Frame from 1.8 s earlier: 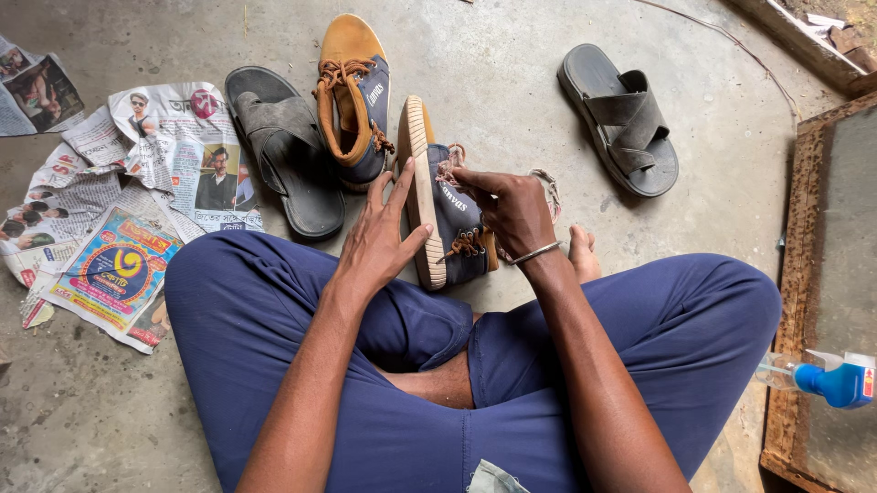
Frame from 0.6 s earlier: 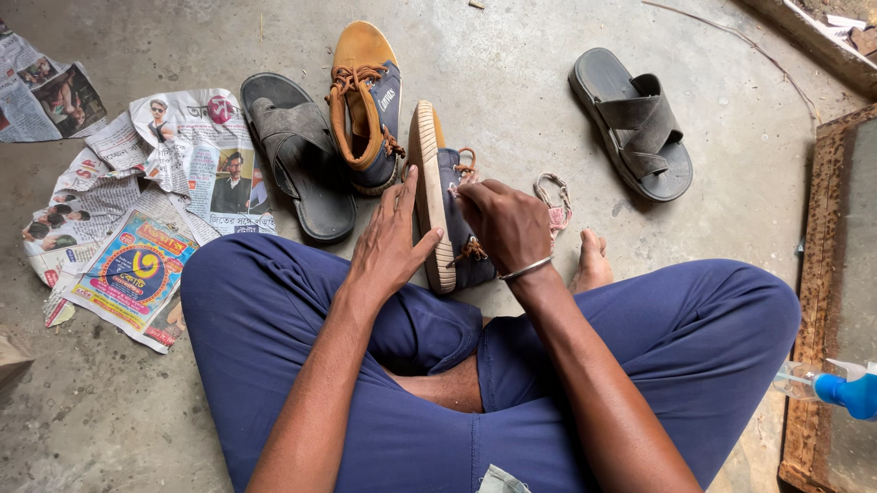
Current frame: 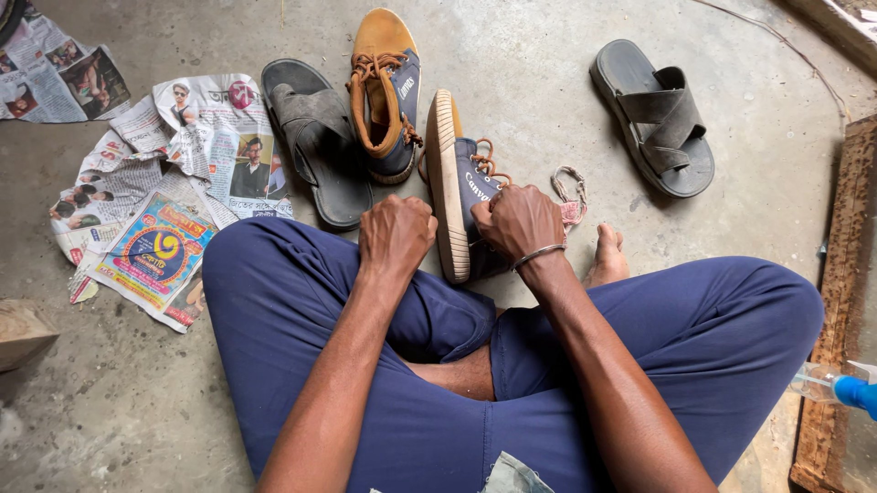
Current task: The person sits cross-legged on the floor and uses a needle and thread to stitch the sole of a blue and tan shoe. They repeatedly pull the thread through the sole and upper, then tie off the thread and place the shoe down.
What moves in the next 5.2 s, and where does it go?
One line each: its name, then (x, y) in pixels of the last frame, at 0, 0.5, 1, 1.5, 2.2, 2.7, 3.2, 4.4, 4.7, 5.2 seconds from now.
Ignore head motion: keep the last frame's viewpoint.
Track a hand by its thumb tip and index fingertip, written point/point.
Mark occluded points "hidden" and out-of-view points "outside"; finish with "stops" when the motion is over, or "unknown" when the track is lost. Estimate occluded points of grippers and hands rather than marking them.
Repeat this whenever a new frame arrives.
small pinkish cloth scrap: hidden hidden (536, 238) (510, 216) (467, 179) (470, 181) (467, 189) (463, 208) stops
left hand: (427, 212)/(416, 226) (432, 214)/(421, 232) (435, 208)/(417, 232) (438, 208)/(419, 236) (449, 214)/(432, 185) (452, 213)/(434, 183) (452, 213)/(435, 183) (453, 215)/(436, 185) (452, 216)/(436, 186) (456, 229)/(436, 185)
right hand: (484, 203)/(503, 219) (490, 199)/(504, 225) (532, 168)/(545, 201) (519, 179)/(537, 207) (474, 192)/(467, 173) (470, 197)/(465, 187) (476, 197)/(470, 182) (475, 204)/(470, 196) (471, 208)/(468, 192) (469, 211)/(473, 205)

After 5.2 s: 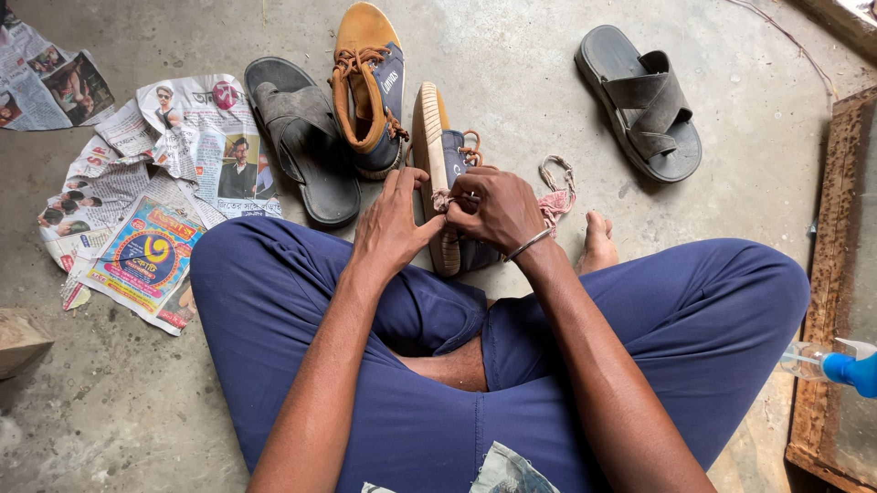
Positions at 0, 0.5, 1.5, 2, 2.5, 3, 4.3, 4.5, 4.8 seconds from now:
small pinkish cloth scrap: (441, 201) (440, 200) (434, 183) (435, 195) (437, 167) (433, 206) (526, 236) stops
left hand: (443, 221)/(421, 178) (442, 221)/(421, 179) (441, 217)/(417, 180) (444, 224)/(418, 175) (449, 226)/(420, 177) (443, 224)/(419, 175) (431, 198)/(409, 182) (441, 207)/(405, 177) (443, 208)/(411, 176)
right hand: (454, 202)/(458, 195) (452, 206)/(437, 188) (450, 200)/(440, 146) (445, 204)/(440, 165) (458, 192)/(451, 147) (452, 213)/(435, 198) (500, 174)/(493, 180) (483, 181)/(479, 183) (448, 201)/(467, 185)

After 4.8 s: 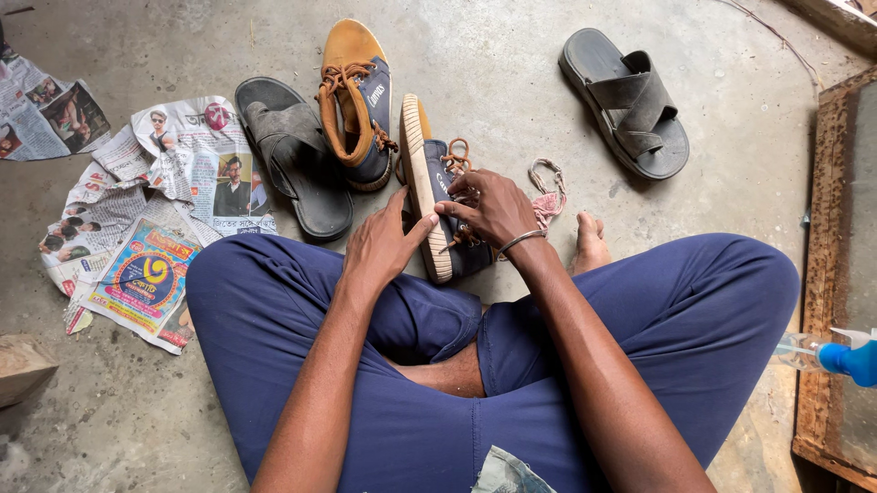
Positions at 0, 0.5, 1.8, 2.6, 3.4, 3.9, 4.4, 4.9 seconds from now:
blue and tan canvas shoe: (438, 194) (442, 194) (429, 182) (445, 170) (447, 174) (439, 174) (437, 176) (438, 184)
left hand: (432, 218)/(401, 188) (430, 217)/(394, 184) (417, 213)/(390, 193) (431, 195)/(409, 201) (421, 200)/(414, 212) (413, 203)/(397, 225) (410, 203)/(401, 208) (418, 198)/(392, 200)
right hand: (437, 210)/(455, 194) (445, 211)/(457, 191) (457, 195)/(471, 185) (443, 211)/(488, 213) (500, 189)/(523, 208) (488, 186)/(505, 188) (486, 186)/(502, 190) (514, 172)/(533, 211)

